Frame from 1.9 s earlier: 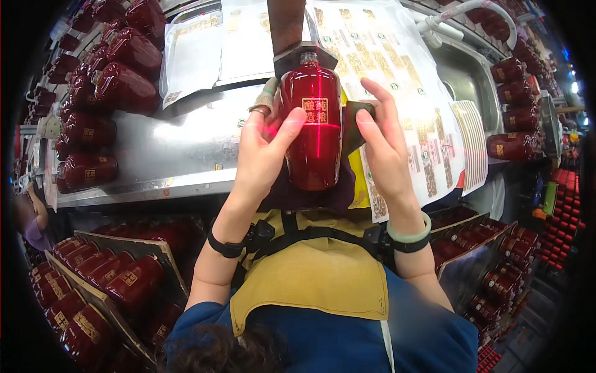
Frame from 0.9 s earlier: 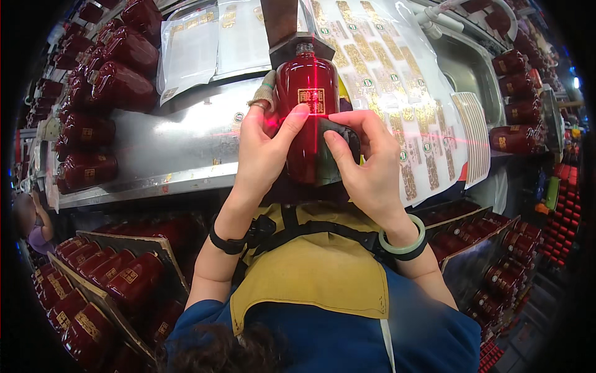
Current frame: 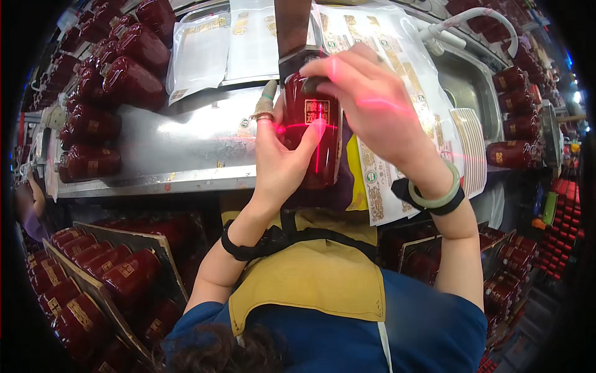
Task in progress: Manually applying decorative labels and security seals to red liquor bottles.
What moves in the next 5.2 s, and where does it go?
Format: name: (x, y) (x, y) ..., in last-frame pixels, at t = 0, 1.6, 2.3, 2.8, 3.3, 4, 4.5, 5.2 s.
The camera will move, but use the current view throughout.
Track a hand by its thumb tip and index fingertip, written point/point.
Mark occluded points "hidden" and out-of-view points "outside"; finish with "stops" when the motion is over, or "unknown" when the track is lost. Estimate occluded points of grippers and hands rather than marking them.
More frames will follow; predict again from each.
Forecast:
red liquor bottle: (312, 123) (129, 145) (113, 99) stops
red liquor bottle: (133, 85) (133, 85) (134, 81) (220, 130) (320, 123) (313, 126) stops
dark green scraper: (315, 84) (412, 91) (371, 124) (364, 143) (356, 162) (343, 163) (334, 178) (351, 83)
gold character decal: hidden hidden hidden hidden hidden (261, 54) (254, 67) (315, 106)
left hand: (322, 121)/(280, 84) (137, 125)/(113, 134) (154, 60)/(114, 76) (181, 109)/(194, 88) (295, 76)/(299, 85) (263, 77)/(263, 66) (247, 66)/(243, 42) (314, 119)/(276, 73)
right hand: (327, 90)/(318, 80) (408, 96)/(420, 87) (374, 127)/(379, 115) (295, 210)/(316, 121) (311, 194)/(351, 108) (317, 183)/(346, 115) (312, 189)/(317, 132) (317, 80)/(321, 72)

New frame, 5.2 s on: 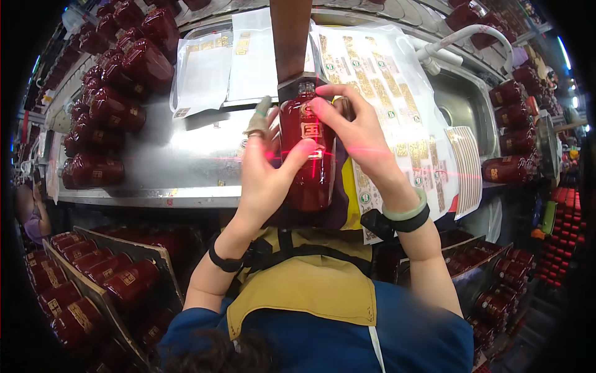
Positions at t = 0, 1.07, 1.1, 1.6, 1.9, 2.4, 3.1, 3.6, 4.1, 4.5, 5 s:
dark green scraper: (346, 108) (350, 118) (350, 118) (358, 129) (354, 137) (352, 132) (301, 110) (366, 114) (356, 142) (308, 124) (306, 190)
left hand: (310, 144)/(274, 98) (313, 155)/(282, 115) (313, 155)/(282, 115) (299, 137)/(278, 108) (302, 138)/(280, 106) (303, 136)/(282, 106) (317, 143)/(288, 107) (289, 140)/(277, 113) (303, 152)/(288, 117) (243, 134)/(276, 112) (203, 151)/(248, 110)
right hand: (313, 105)/(317, 96) (314, 116)/(320, 103) (314, 117)/(320, 103) (323, 124)/(330, 102) (317, 136)/(328, 105) (316, 126)/(326, 105) (320, 111)/(291, 95) (333, 119)/(342, 89) (316, 156)/(335, 108) (325, 135)/(311, 122) (327, 177)/(317, 180)

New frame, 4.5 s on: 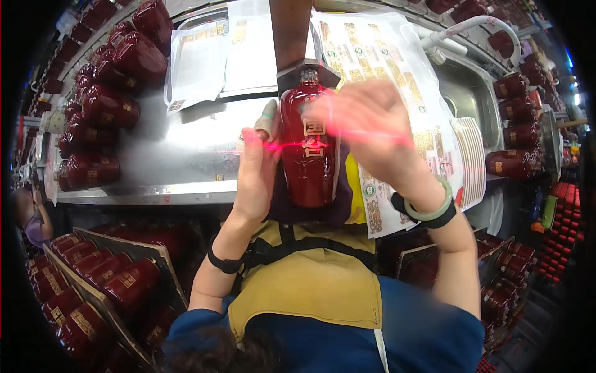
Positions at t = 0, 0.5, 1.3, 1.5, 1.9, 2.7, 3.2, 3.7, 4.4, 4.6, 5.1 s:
dark green scraper: (312, 114) (310, 184) (297, 102) (294, 78) (397, 69) (377, 120) (358, 163) (380, 178) (368, 160) stops
gold band decal with round emblem: hidden hidden hidden hidden hidden (434, 93) (328, 162) (317, 183) (313, 164) stops
left hand: (241, 125)/(276, 101) (198, 145)/(247, 100) (220, 145)/(265, 84) (203, 163)/(248, 91) (313, 202)/(306, 133) (257, 146)/(258, 94) (316, 160)/(302, 108) (272, 184)/(272, 153) (281, 161)/(276, 141) unknown
right hand: (330, 126)/(315, 111) (331, 170)/(321, 174) (308, 207)/(296, 203) (310, 95)/(302, 82) (409, 69)/(411, 53) (443, 69)/(445, 75) (345, 169)/(334, 137) (352, 183)/(360, 180) (339, 161)/(344, 162) stops

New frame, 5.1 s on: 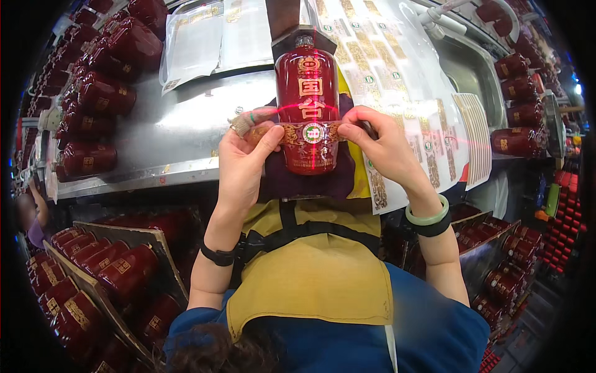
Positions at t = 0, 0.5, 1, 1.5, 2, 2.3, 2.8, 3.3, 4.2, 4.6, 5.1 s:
dark green scraper: (368, 130) (365, 130) (367, 130) (368, 130) (381, 107) (317, 111) (373, 103) (358, 130) (346, 152) (349, 154) (365, 130)
gold character decal: (310, 87) (310, 87) (310, 87) (310, 87) (310, 87) (310, 87) (310, 88) (311, 86) (310, 87) (294, 86) hidden
right hand: (338, 129)/(344, 131) (338, 129)/(343, 131) (338, 129)/(342, 131) (338, 130)/(344, 132) (374, 99)/(384, 77) (343, 116)/(322, 101) (344, 102)/(345, 75) (327, 151)/(338, 103) (307, 167)/(343, 99) (313, 168)/(342, 94) (328, 132)/(337, 98)

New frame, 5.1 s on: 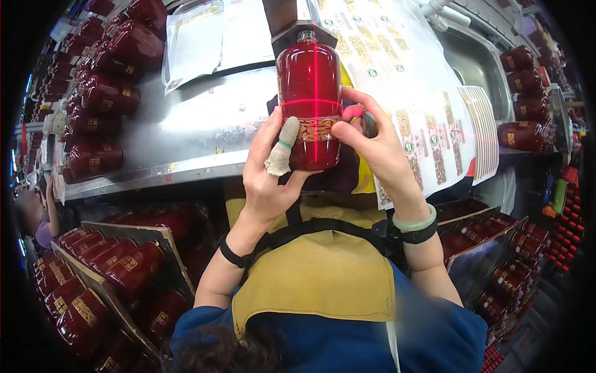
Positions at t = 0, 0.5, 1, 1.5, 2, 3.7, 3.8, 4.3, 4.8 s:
dark green scraper: (369, 124) (364, 124) (354, 114) (379, 117) (363, 127) (360, 127) (359, 126) (360, 127) (355, 139)
left hand: (313, 161)/(287, 116) (310, 167)/(284, 118) (314, 161)/(301, 110) (332, 161)/(312, 106) (310, 132)/(288, 96) (289, 130)/(274, 100) (289, 130)/(272, 100) (291, 131)/(271, 99) (319, 168)/(279, 102)
right hand: (331, 127)/(340, 92) (325, 130)/(336, 96) (363, 103)/(366, 85) (388, 109)/(385, 96) (330, 120)/(339, 99) (324, 128)/(335, 101) (323, 128)/(334, 101) (325, 128)/(338, 100) (355, 130)/(355, 112)

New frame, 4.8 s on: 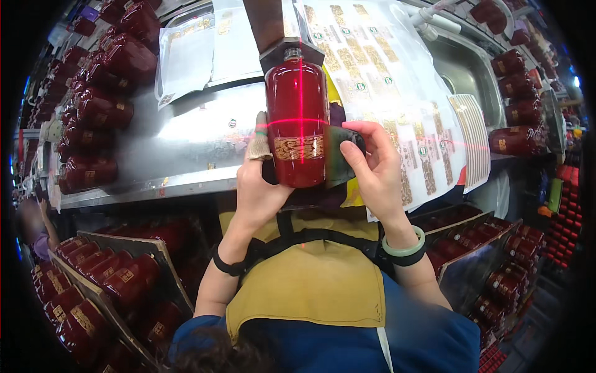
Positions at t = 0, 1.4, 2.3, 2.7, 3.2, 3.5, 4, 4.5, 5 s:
dark green scraper: (343, 155) (278, 177) (362, 93) (298, 157) (293, 134) (311, 105) (359, 111) (347, 141) (353, 146)
gold character decal: hidden hidden hidden hidden hidden (317, 91) (305, 97) stops
left hand: (308, 183)/(268, 118) (308, 173)/(272, 126) (299, 169)/(293, 130) (296, 171)/(271, 129) (307, 180)/(261, 127) (298, 179)/(265, 126) (299, 167)/(273, 121) (291, 157)/(285, 131) (320, 207)/(316, 159)
right hand: (343, 146)/(342, 128) (304, 163)/(293, 153) (356, 101)/(359, 87) (323, 164)/(309, 150) (317, 144)/(305, 138) (330, 119)/(317, 111) (361, 100)/(357, 83) (313, 163)/(324, 114) (334, 145)/(339, 112)

